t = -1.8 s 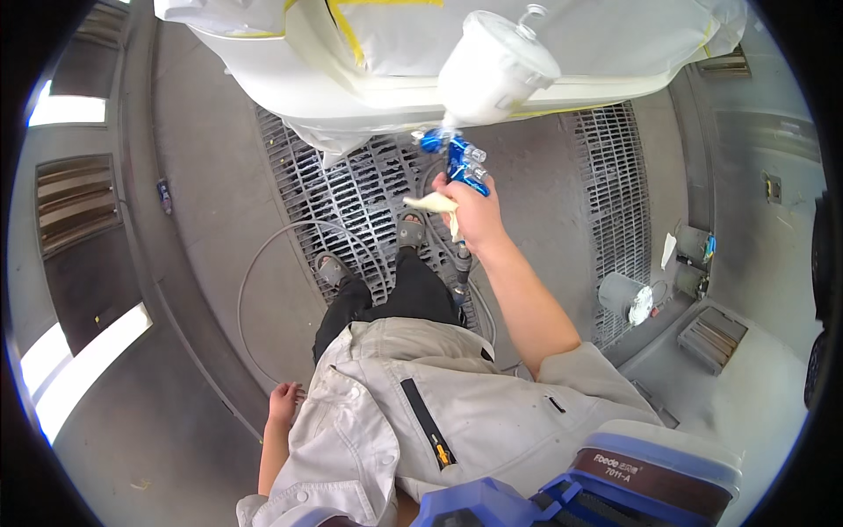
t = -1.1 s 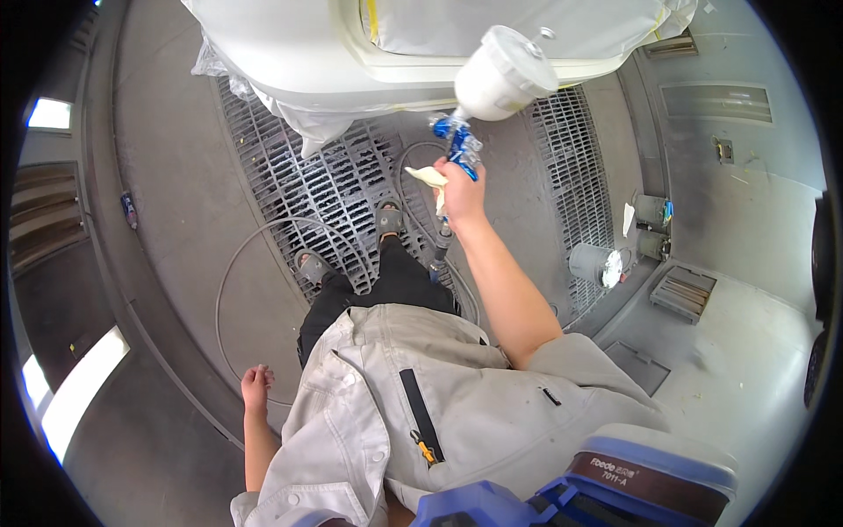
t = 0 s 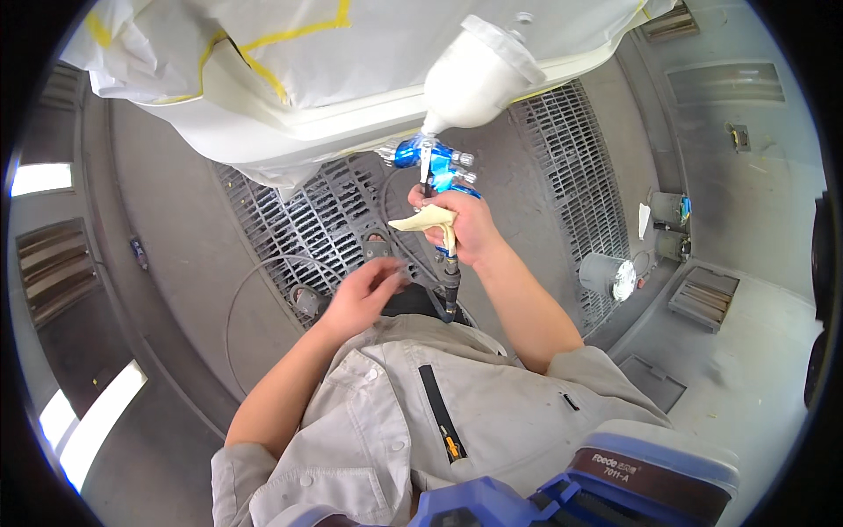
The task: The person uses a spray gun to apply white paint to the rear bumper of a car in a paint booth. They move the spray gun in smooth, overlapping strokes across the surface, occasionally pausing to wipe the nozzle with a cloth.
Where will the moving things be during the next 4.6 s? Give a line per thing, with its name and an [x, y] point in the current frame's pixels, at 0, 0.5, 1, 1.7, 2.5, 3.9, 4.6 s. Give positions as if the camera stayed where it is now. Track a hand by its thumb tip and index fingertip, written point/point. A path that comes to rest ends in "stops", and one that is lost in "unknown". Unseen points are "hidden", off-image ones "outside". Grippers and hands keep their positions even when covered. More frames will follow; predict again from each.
blue spray gun with white cup: [433, 150] [510, 159] [475, 152] [418, 172] [368, 238] [448, 177] [514, 256]
pale yellow cloth: [429, 220] [471, 198] [445, 216] [381, 236] [339, 292] [421, 241] [488, 312]
air hose: [450, 307] [452, 295] [449, 304] [397, 334] [354, 373] [444, 312] [492, 351]
left hand: [397, 278]/[404, 269] [461, 256]/[463, 253] [443, 258]/[450, 260] [303, 348]/[298, 350] [251, 420]/[246, 403] [288, 383]/[298, 365] [309, 83]/[315, 35]
right hand: [427, 196]/[417, 200] [486, 182]/[485, 181] [453, 194]/[450, 189] [394, 210]/[393, 210] [347, 273]/[346, 272] [429, 215]/[427, 214] [494, 294]/[494, 283]

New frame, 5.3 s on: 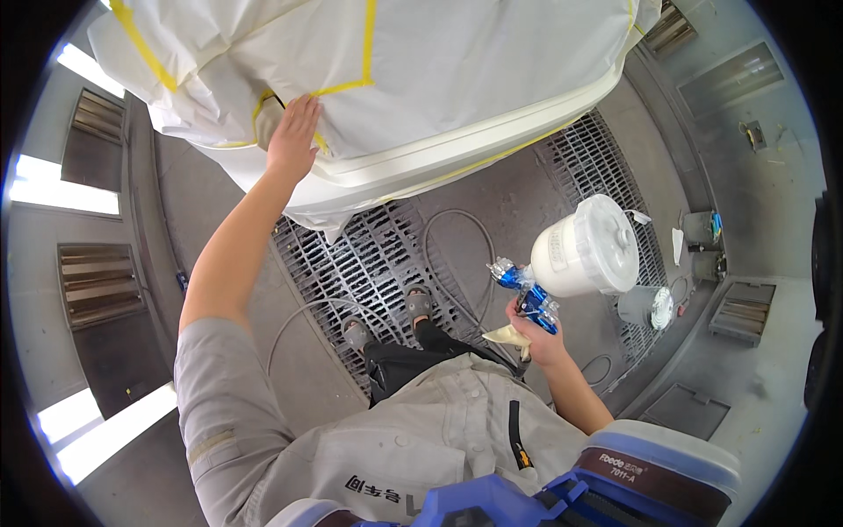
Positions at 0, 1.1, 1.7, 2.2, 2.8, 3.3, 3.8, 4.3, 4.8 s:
blue spray gun with white cup: [528, 285] [524, 279] [462, 230] [423, 241] [400, 285] [396, 289] [455, 239] [489, 226] [490, 231]
pale yellow cloth: [508, 337] [504, 332] [446, 288] [404, 299] [380, 331] [375, 333] [424, 291] [462, 281] [470, 285]
air hose: [516, 373] [509, 375] [474, 351] [422, 360] [389, 387] [383, 386] [429, 366] [474, 351] [482, 352]
left hand: [315, 147]/[318, 104] [319, 169]/[313, 138] [313, 406]/[314, 409] [292, 389]/[296, 391] [290, 408]/[288, 414] [273, 370]/[269, 372] [291, 388]/[293, 387] [316, 371]/[314, 369] [323, 394]/[324, 391]
right hand: [514, 323]/[513, 309] [508, 314]/[508, 305] [450, 265]/[451, 264] [406, 280]/[407, 276] [382, 315]/[384, 312] [378, 317]/[379, 318] [433, 276]/[432, 272] [467, 260]/[468, 261] [474, 266]/[475, 265]

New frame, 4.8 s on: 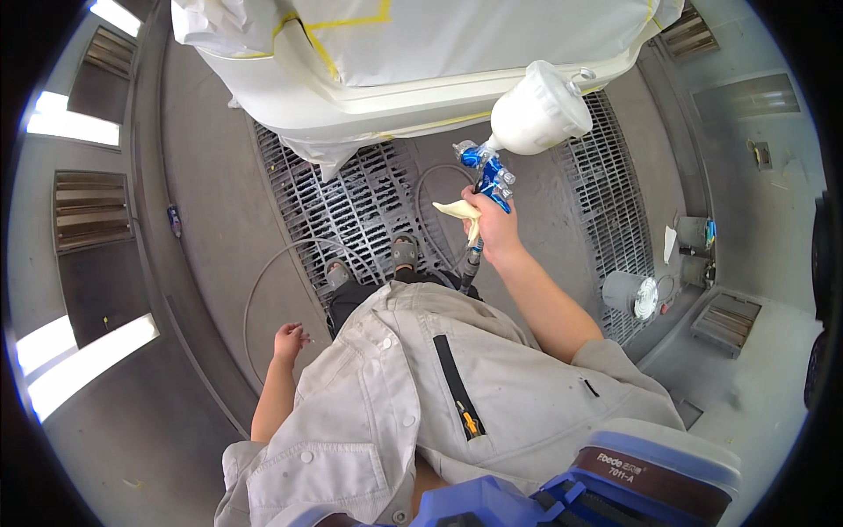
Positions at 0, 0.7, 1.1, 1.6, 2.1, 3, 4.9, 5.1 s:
blue spray gun with white cup: [487, 159] [474, 155] [475, 152] [460, 141] [431, 140] [417, 162] [489, 151] [494, 154]
pale yellow cloth: [461, 211] [453, 210] [452, 206] [440, 195] [416, 198] [389, 214] [460, 200] [466, 203]
air hose: [466, 282] [471, 278] [470, 272] [464, 264] [442, 266] [394, 287] [467, 271] [475, 273]
left hand: [299, 328]/[301, 325] [303, 314]/[305, 317] [304, 305]/[304, 312] [307, 313]/[307, 317] [295, 325]/[296, 328] [274, 302]/[276, 305] [292, 294]/[293, 296] [293, 310]/[293, 312]
right hand: [468, 191]/[469, 191] [459, 191]/[458, 191] [459, 186]/[459, 187] [446, 174]/[447, 175] [420, 176]/[420, 177] [396, 195]/[395, 196] [469, 180]/[469, 183] [474, 182]/[474, 185]

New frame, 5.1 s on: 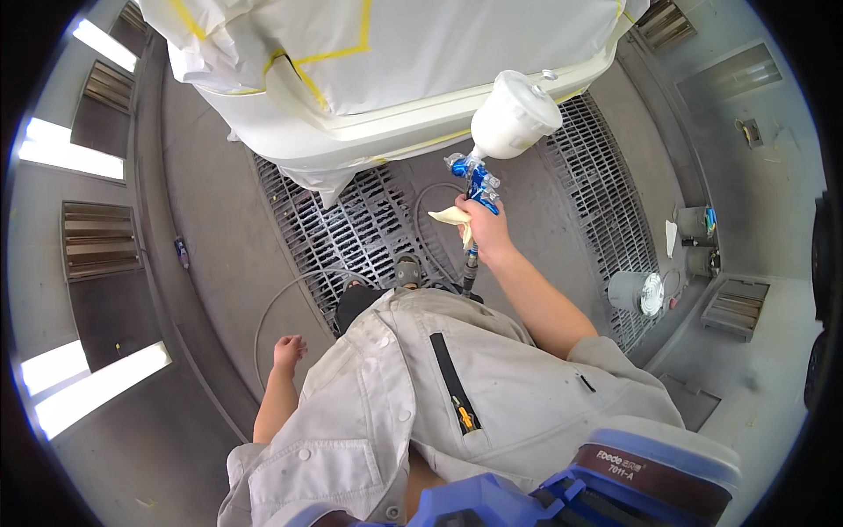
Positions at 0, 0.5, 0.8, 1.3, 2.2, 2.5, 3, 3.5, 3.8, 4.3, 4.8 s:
blue spray gun with white cup: [476, 169] [490, 172] [501, 172] [484, 165] [484, 161] [490, 167] [433, 176] [381, 190] [366, 202] [352, 199] [363, 202]
pale yellow cloth: [453, 217] [467, 222] [474, 220] [460, 215] [456, 210] [459, 214] [406, 226] [360, 241] [345, 246] [335, 244] [343, 250]
air hose: [468, 283] [480, 288] [482, 284] [471, 283] [464, 279] [458, 283] [411, 300] [365, 313] [347, 315] [345, 312] [351, 318]
left hand: [299, 334]/[300, 336] [303, 310]/[304, 313] [305, 296]/[306, 298] [304, 338]/[305, 341] [294, 316]/[296, 318] [295, 311]/[296, 313] [275, 337]/[277, 338] [266, 334]/[267, 339] [255, 335]/[256, 338] [254, 342]/[255, 342] [255, 316]/[256, 318]
right hand: [459, 198]/[460, 200] [473, 201]/[474, 205] [482, 201]/[483, 203] [467, 197]/[467, 197] [465, 193]/[464, 193] [467, 198]/[466, 198] [416, 209]/[413, 210] [365, 223]/[366, 227] [351, 231]/[349, 232] [340, 229]/[339, 231] [348, 235]/[349, 236]

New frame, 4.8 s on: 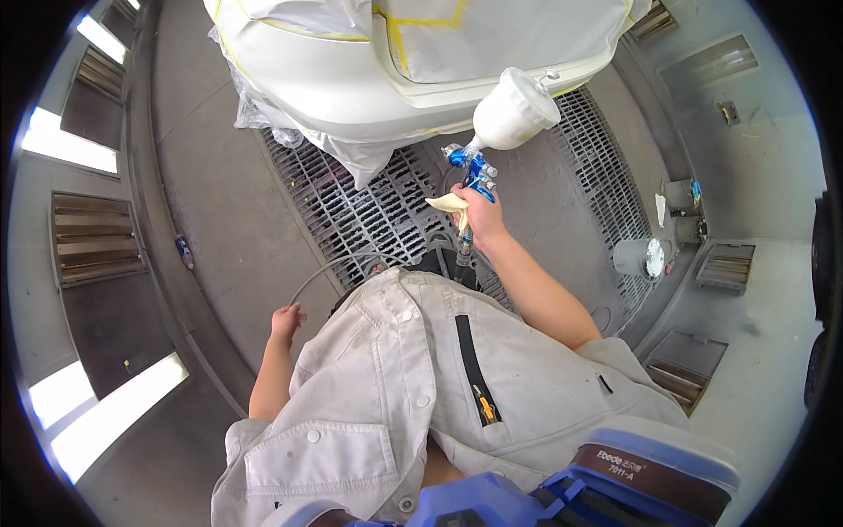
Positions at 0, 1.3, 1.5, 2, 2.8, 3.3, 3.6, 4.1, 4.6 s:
blue spray gun with white cup: [473, 157] [529, 115] [530, 118] [535, 123] [544, 122] [537, 125] [522, 127] [482, 116] [470, 133]
pale yellow cloth: [449, 204] [517, 158] [518, 158] [522, 164] [529, 159] [525, 165] [523, 170] [480, 151] [469, 167]
air hose: [461, 273] [539, 217] [540, 217] [544, 221] [545, 222] [548, 225] [552, 224] [506, 206] [493, 192]
left hand: [297, 305]/[298, 307] [350, 295]/[350, 298] [342, 304]/[337, 301] [347, 300]/[345, 298] [352, 310]/[349, 308] [353, 312]/[350, 311] [359, 342]/[356, 340] [418, 272]/[413, 271] [463, 175]/[461, 169]
right hand: [456, 188]/[455, 190] [520, 144]/[519, 144] [522, 143]/[521, 145] [527, 148]/[526, 150] [534, 145]/[532, 147] [529, 149]/[527, 152] [522, 143]/[514, 151] [483, 127]/[474, 141] [472, 146]/[462, 154]

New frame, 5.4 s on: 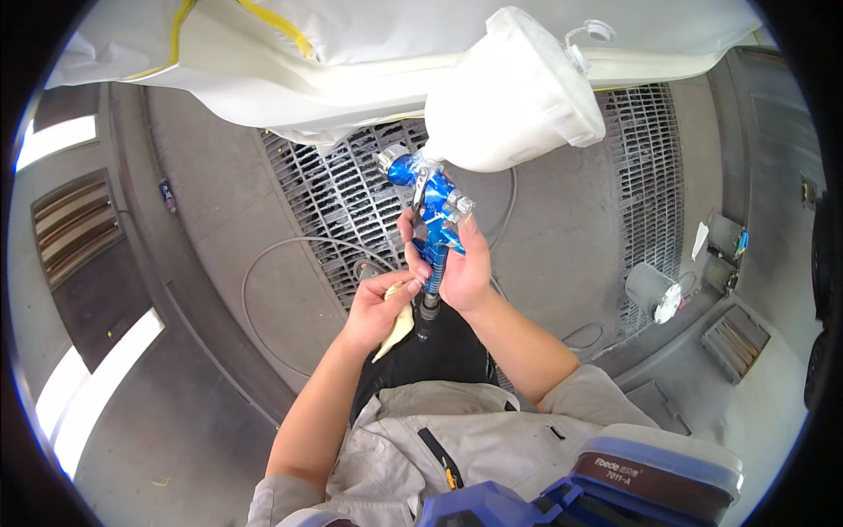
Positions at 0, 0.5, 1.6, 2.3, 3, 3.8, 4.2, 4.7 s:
blue spray gun with white cup: [429, 174] [434, 187] [391, 227] [346, 225] [447, 147] [484, 129] [666, 156] [487, 167]
pale yellow cloth: [398, 323] [388, 338] [375, 357] [332, 351] [436, 343] [387, 330] [414, 322] [356, 341]
air hose: [423, 335] [402, 358] [362, 404] [355, 390] [442, 374] [442, 354] [487, 325] [422, 353]
left hand: [414, 283]/[423, 274] [407, 304]/[414, 298] [390, 319]/[407, 316] [330, 311]/[349, 313] [447, 359]/[449, 345] [409, 337]/[408, 325] [433, 326]/[429, 314] [376, 349]/[374, 338]
right hand: [473, 211]/[411, 210] [496, 220]/[407, 235] [438, 263]/[379, 255] [399, 231]/[351, 267] [499, 145]/[424, 172] [556, 126]/[480, 169] [691, 176]/[638, 163] [531, 186]/[465, 213]

